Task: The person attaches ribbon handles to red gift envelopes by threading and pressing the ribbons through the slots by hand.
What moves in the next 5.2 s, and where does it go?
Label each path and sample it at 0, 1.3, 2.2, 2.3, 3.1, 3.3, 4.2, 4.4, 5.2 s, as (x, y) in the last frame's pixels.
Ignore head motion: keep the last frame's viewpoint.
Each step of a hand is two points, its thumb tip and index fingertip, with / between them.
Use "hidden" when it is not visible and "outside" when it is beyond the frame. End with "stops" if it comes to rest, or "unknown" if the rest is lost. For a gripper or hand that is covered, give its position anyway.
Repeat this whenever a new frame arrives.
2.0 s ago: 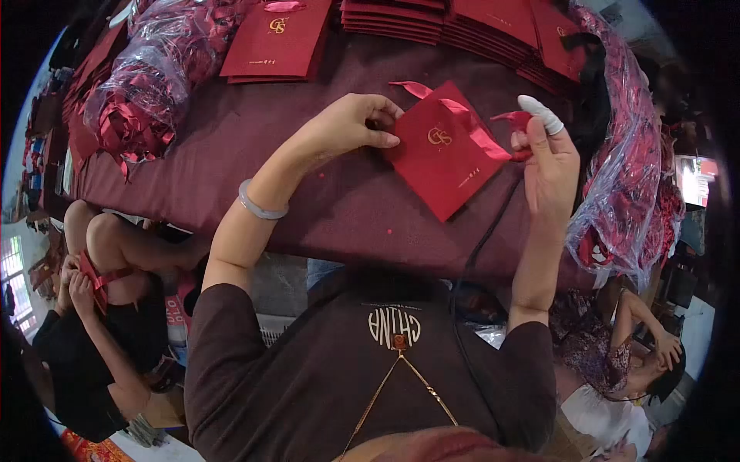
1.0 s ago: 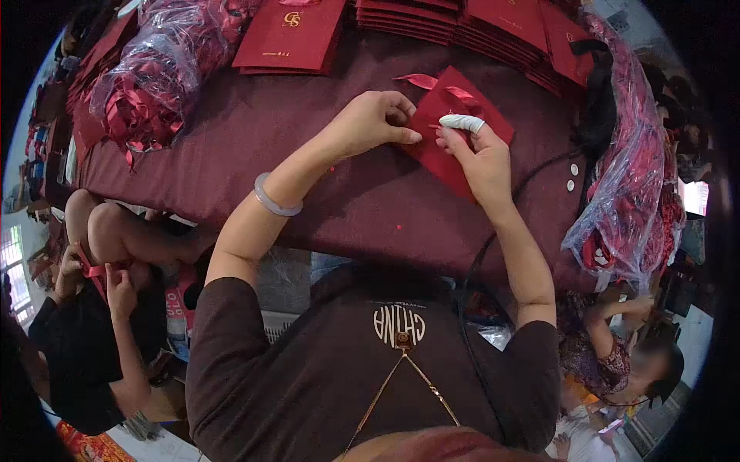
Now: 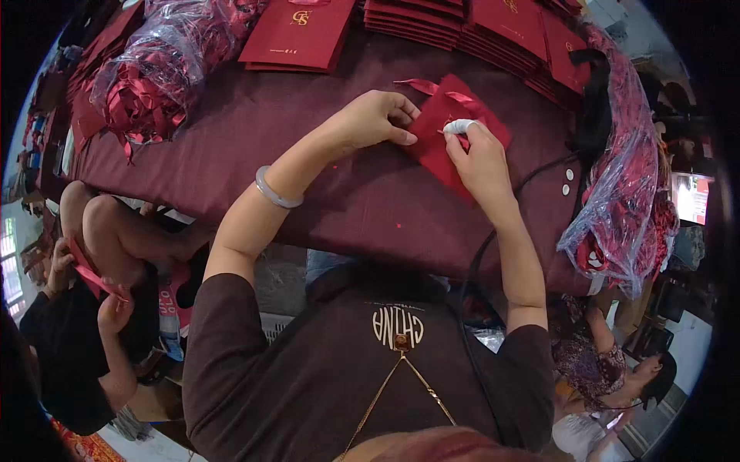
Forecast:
red paper gift bag with gold logo: (456, 133) (463, 139) (460, 124) (457, 122) (464, 116) (465, 115) (477, 106) (477, 108) (468, 107)
red satin ribbon: (474, 105) (479, 99) (476, 102) (475, 102) (471, 106) (477, 97) (498, 107) (496, 109) (486, 108)
left hand: (413, 142)/(420, 124) (412, 128)/(418, 119) (417, 132)/(423, 120) (417, 134)/(422, 120) (424, 145)/(421, 128) (427, 135)/(427, 116) (427, 128)/(435, 117) (423, 125)/(429, 113) (431, 142)/(437, 130)
right hand: (450, 135)/(452, 129) (468, 130)/(471, 122) (439, 127)/(441, 121) (437, 127)/(440, 122) (434, 135)/(439, 128) (442, 126)/(448, 117) (440, 151)/(455, 135) (434, 156)/(444, 150) (437, 155)/(446, 153)

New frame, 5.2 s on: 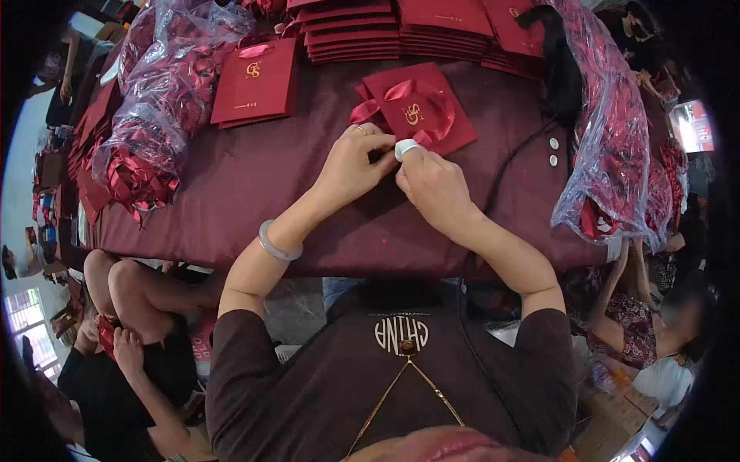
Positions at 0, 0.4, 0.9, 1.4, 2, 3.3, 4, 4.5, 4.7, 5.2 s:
red paper gift bag with gold logo: (419, 110) (403, 105) (418, 86) (416, 93) (385, 94) (419, 79) (428, 92) (399, 108) (395, 106) (428, 96)
red satin ribbon: (437, 105) (425, 101) (411, 110) (402, 96) (368, 107) (414, 149) (426, 147) (410, 155) (408, 157) (415, 142)
left hand: (393, 155)/(396, 141) (387, 155)/(388, 145) (385, 147)/(384, 142) (368, 112)/(354, 96) (388, 143)/(388, 138) (421, 184)/(420, 207) (355, 113)/(351, 97) (399, 135)/(418, 150) (422, 167)/(439, 190) (422, 168)/(422, 195)
right hand: (403, 165)/(409, 161) (405, 164)/(409, 155) (431, 124)/(442, 119) (421, 136)/(432, 133) (411, 144)/(418, 133) (454, 103)/(462, 94) (454, 118)/(457, 117) (430, 131)/(432, 128) (431, 129)/(435, 123) (454, 116)/(455, 109)

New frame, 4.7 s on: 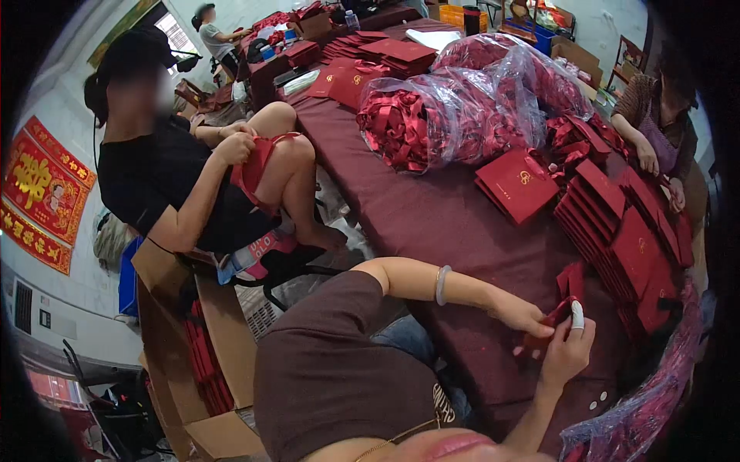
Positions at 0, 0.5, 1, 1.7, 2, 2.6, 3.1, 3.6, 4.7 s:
red paper gift bag with gold logo: (571, 290) (588, 301) (578, 314) (579, 311) (574, 309) (566, 312) (570, 314) (570, 309) (570, 301)
red satin ribbon: (552, 321) (560, 317) (549, 313) (549, 316) (550, 317) (546, 315) (541, 311) (555, 305) (559, 302)
left hand: (555, 333)/(542, 353) (549, 334)/(532, 347) (541, 322)/(526, 334) (533, 329)/(519, 336) (532, 330)/(519, 337) (515, 332)/(504, 333) (530, 287)/(514, 266) (538, 322)/(535, 312) (536, 323)/(540, 312)
right hand: (572, 319)/(577, 318) (587, 324)/(591, 321) (597, 321)/(610, 309) (563, 320)/(575, 317) (571, 322)/(576, 317) (573, 320)/(576, 318) (556, 323)/(559, 333) (554, 320)/(550, 321) (540, 334)/(563, 325)

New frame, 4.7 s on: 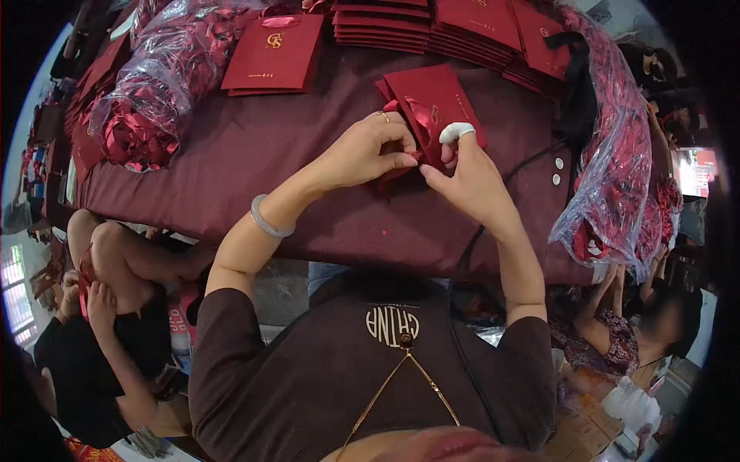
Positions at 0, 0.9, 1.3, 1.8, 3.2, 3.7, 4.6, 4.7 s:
red paper gift bag with gold logo: (432, 111) (429, 121) (428, 111) (422, 108) (427, 119) (425, 111) (440, 172) (445, 169)
red satin ribbon: (420, 121) (397, 149) (401, 146) (407, 146) (393, 154) (405, 145) (432, 107) (430, 106)
left hand: (412, 165)/(406, 150) (372, 128)/(360, 117) (378, 139)/(366, 128) (378, 142)/(366, 137) (379, 130)/(405, 117) (382, 135)/(404, 104) (397, 128)/(394, 114) (399, 142)/(398, 121)
right hand: (428, 171)/(448, 140) (434, 146)/(447, 129) (418, 163)/(433, 134) (435, 164)/(437, 143) (385, 212)/(380, 202) (456, 156)/(447, 128) (474, 116)/(468, 96) (479, 115)/(472, 95)

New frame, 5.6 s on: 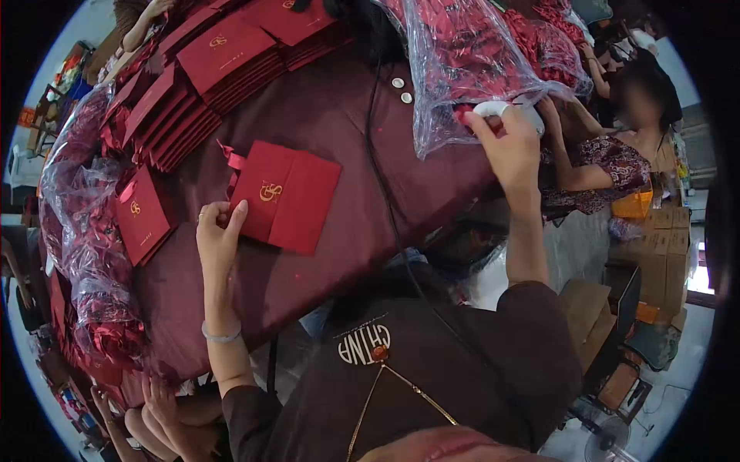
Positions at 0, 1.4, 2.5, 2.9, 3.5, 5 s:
red paper gift bag with gold logo: (284, 196) (262, 211) (256, 199) (255, 194) (260, 204) (261, 213)
red satin ribbon: (234, 162) (211, 180) (208, 176) (204, 178) (211, 179) (208, 184)
red satin ribbon: (466, 117) (328, 152) (300, 203) (321, 178) (314, 191) (293, 209)
left hand: (241, 204)/(229, 212) (234, 236)/(225, 220) (232, 232)/(223, 223) (225, 228)/(221, 224) (227, 231)/(223, 224) (233, 226)/(227, 217)
right hand: (470, 118)/(480, 112) (273, 137)/(284, 128) (249, 164)/(250, 159) (274, 111)/(272, 104) (263, 144)/(263, 135) (231, 209)/(235, 199)

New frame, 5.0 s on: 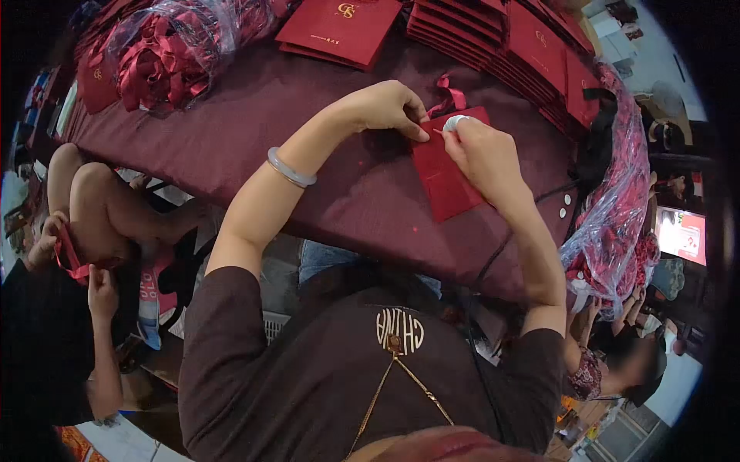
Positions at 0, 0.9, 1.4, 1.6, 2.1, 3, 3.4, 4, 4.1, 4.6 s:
red paper gift bag with gold logo: (453, 165) (465, 159) (459, 159) (459, 158) (463, 154) (472, 128) (464, 135) (461, 128) stops
left hand: (424, 142)/(418, 127) (427, 136)/(424, 125) (428, 137)/(423, 125) (428, 137)/(422, 126) (427, 137)/(421, 126) (431, 137)/(424, 123) (375, 21)/outside (144, 43)/(75, 113) (145, 42)/(77, 115) outside
right hand: (446, 134)/(454, 133) (470, 118)/(471, 112) (456, 131)/(459, 128) (454, 130)/(457, 125) (449, 127)/(453, 123) (443, 120)/(445, 118) (446, 129)/(446, 122) unknown

